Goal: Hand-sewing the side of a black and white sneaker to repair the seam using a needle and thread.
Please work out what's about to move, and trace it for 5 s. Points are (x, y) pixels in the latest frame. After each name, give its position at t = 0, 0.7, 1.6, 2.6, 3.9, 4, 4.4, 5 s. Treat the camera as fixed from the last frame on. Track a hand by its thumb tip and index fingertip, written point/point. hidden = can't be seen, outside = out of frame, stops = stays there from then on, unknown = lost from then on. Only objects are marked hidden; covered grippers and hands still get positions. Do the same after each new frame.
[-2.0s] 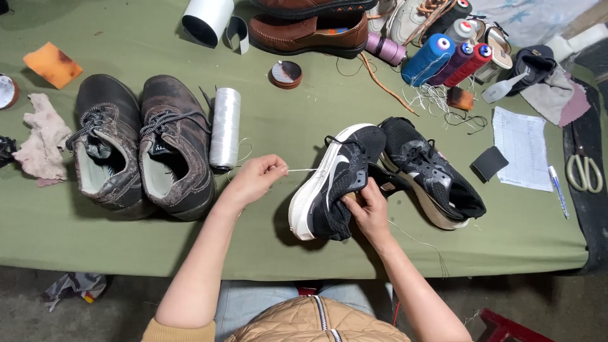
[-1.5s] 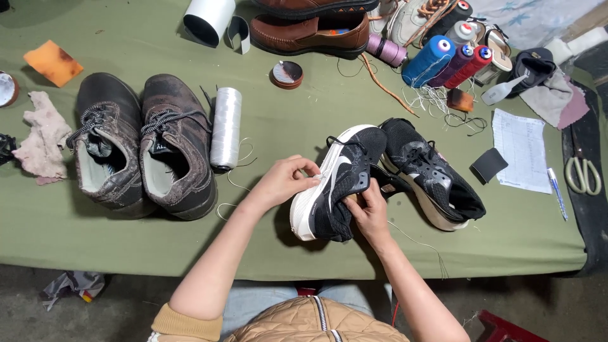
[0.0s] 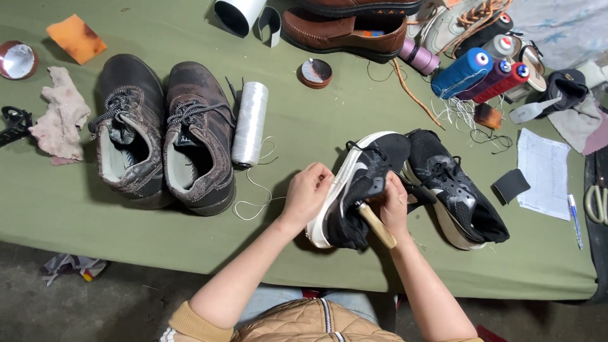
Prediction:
black sneaker with white swoosh and sole: (359, 188) (359, 188) (361, 190) (366, 195) (373, 187) stops
left hand: (330, 178)/(330, 178) (331, 170)/(329, 173) (340, 187)/(334, 190) (338, 189)/(343, 184) (354, 214)/(343, 188) stops
right hand: (385, 180)/(384, 188) (360, 205)/(369, 190) (364, 205)/(364, 202) (367, 218)/(375, 227) (354, 211)/(362, 211) (353, 212)/(361, 211) (357, 215)/(362, 208) (367, 220)/(365, 215)

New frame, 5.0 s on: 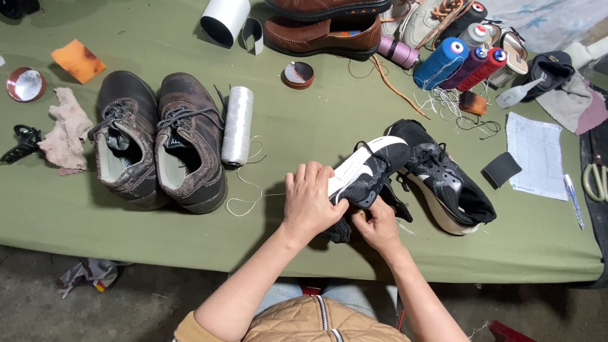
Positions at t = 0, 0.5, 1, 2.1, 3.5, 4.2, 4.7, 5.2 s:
black sneaker with white swoosh and sole: (359, 181) (362, 179) (347, 174) (354, 176) (355, 170) (356, 171) (359, 170) (361, 170)
wooden-handled sewing awl: (362, 215) (360, 207) (353, 195) (349, 193) (424, 206) stops
white sewing thread: (259, 196) (259, 196) (259, 196) (259, 196) (272, 164) (299, 165) (311, 159) (332, 175)
left hand: (341, 204)/(330, 180) (333, 191)/(326, 181) (320, 172)/(311, 167) (320, 166)/(321, 159) (330, 183)/(318, 154) (325, 179)/(318, 171) (322, 180)/(303, 141) (334, 188)/(332, 184)
right hand: (359, 213)/(357, 207) (350, 207)/(349, 192) (348, 193)/(355, 170) (348, 207)/(349, 185) (355, 175)/(361, 160) (445, 162)/(443, 168) (343, 182)/(345, 181) (341, 177)/(340, 181)

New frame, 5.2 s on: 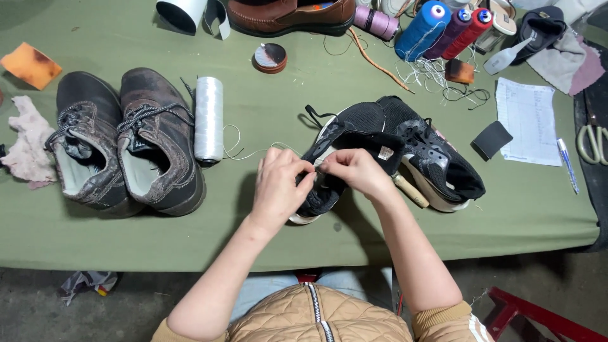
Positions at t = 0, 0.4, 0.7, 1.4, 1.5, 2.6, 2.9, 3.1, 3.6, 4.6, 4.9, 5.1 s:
black sneaker with white swoosh and sole: (340, 154) (340, 154) (340, 154) (340, 154) (340, 154) (340, 154) (340, 154) (340, 154) (328, 178) (337, 181) stops
white sewing thread: (309, 165) (324, 165) (326, 166) (319, 168) (319, 168) (363, 177) (283, 151) (269, 152) (267, 163) (267, 169) (268, 175) (269, 175)
left hand: (313, 178)/(311, 174) (321, 186)/(328, 179) (331, 190)/(328, 181) (318, 177)/(321, 168) (310, 173)/(311, 171) (288, 169)/(290, 156) (238, 127)/(245, 140) (199, 111)/(204, 127) (193, 109)/(200, 123) (209, 130)/(218, 150) (226, 146)/(227, 155) (224, 160)/(221, 138)
right hand: (320, 165)/(319, 169) (330, 170)/(326, 176) (331, 167)/(323, 172) (326, 172)/(319, 170) (330, 171)/(327, 163) (431, 177)/(412, 182) (386, 205)/(381, 204) (386, 205)/(387, 206) (400, 188)/(408, 206) (392, 201)/(399, 217) (400, 201)/(408, 219) (401, 204)/(407, 222)

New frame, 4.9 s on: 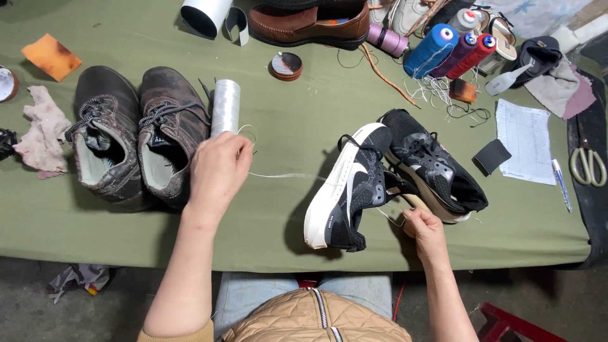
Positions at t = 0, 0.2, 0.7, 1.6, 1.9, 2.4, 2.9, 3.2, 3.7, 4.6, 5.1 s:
black sneaker with white swoosh and sole: (346, 186) (346, 186) (332, 171) (356, 186) (353, 186) (354, 189) (338, 177) (332, 172) (333, 171) (331, 171) (363, 182)
wooden-handled sewing awl: (414, 200) (414, 200) (414, 200) (414, 200) (414, 200) (414, 200) (414, 200) (414, 200) (404, 195) (346, 188) (378, 217)
white sewing thread: (283, 176) (282, 176) (254, 167) (254, 167) (259, 168) (270, 167) (269, 168) (279, 168) (292, 159) stops
left hand: (247, 144)/(246, 153) (244, 158)/(243, 136) (309, 182)/(309, 155) (319, 184)/(327, 163) (324, 172)/(324, 185) (321, 158)/(327, 167) (327, 191)/(317, 171) (297, 176)/(286, 161) (295, 177)/(294, 175) (307, 196)/(297, 183) (342, 222)/(345, 206)
right hand: (405, 209)/(412, 227) (407, 212)/(411, 230) (399, 206)/(402, 193) (355, 186)/(363, 174) (356, 184)/(361, 177) (362, 183)/(362, 185) (362, 186)/(359, 197) (411, 201)/(401, 197) (401, 207)/(409, 194) (344, 201)/(343, 191) (368, 221)/(369, 210)

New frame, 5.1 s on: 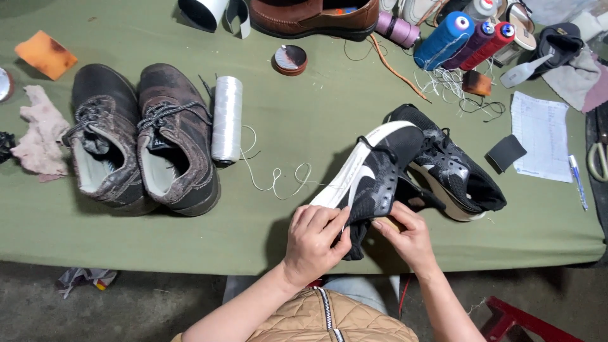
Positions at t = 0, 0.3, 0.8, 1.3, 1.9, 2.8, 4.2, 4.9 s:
black sneaker with white swoosh and sole: (369, 182) (375, 189) (374, 192) (374, 190) (371, 187) (357, 176) (347, 164) (342, 161)
wooden-handled sewing awl: (385, 224) (393, 231) (389, 233) (385, 229) (374, 227) (358, 206) (357, 196) (345, 188)
left hand: (347, 228)/(350, 211) (349, 230)/(353, 213) (351, 230)/(354, 211) (354, 230)/(357, 211) (352, 228)/(357, 210) (323, 181)/(315, 173) (312, 172)/(302, 174) (310, 169)/(303, 173)
right hand: (374, 223)/(375, 212) (378, 229)/(380, 217) (380, 229)/(380, 220) (376, 226)/(377, 216) (369, 225)/(370, 214) (359, 205)/(360, 192) (352, 201)/(349, 186) (348, 191)/(342, 183)

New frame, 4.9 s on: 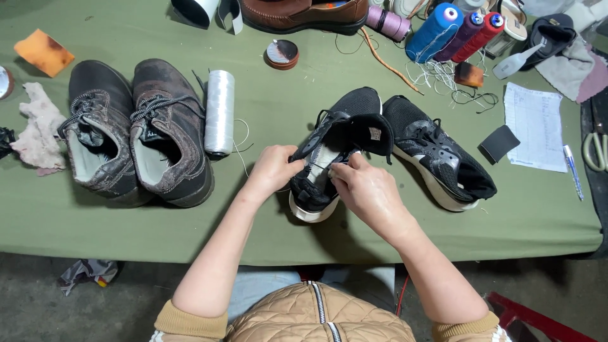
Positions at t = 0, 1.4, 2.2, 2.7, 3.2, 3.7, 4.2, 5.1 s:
black sneaker with white swoosh and sole: (336, 154) (351, 150) (349, 152) (350, 159) stops
wooden-handled sewing awl: (331, 172) (367, 180) (358, 177) (361, 179) (360, 178) (356, 175) (355, 175) (361, 181)
white sewing thread: (244, 166) (244, 166) (244, 166) (273, 169) (315, 155) (317, 156) (317, 158) (322, 160)
left hand: (304, 162)/(298, 166) (358, 204)/(340, 176) (354, 202)/(336, 172) (321, 168)/(324, 157) (312, 151)/(314, 152) (315, 158)/(313, 158) (316, 163)/(315, 163) (316, 159)/(316, 158)
right hand: (340, 181)/(334, 173) (361, 184)/(363, 171) (352, 180)/(354, 170) (354, 182)/(359, 170) (356, 181)/(362, 170) (358, 175)/(359, 168) (355, 177)/(357, 169) (354, 179)/(361, 175)

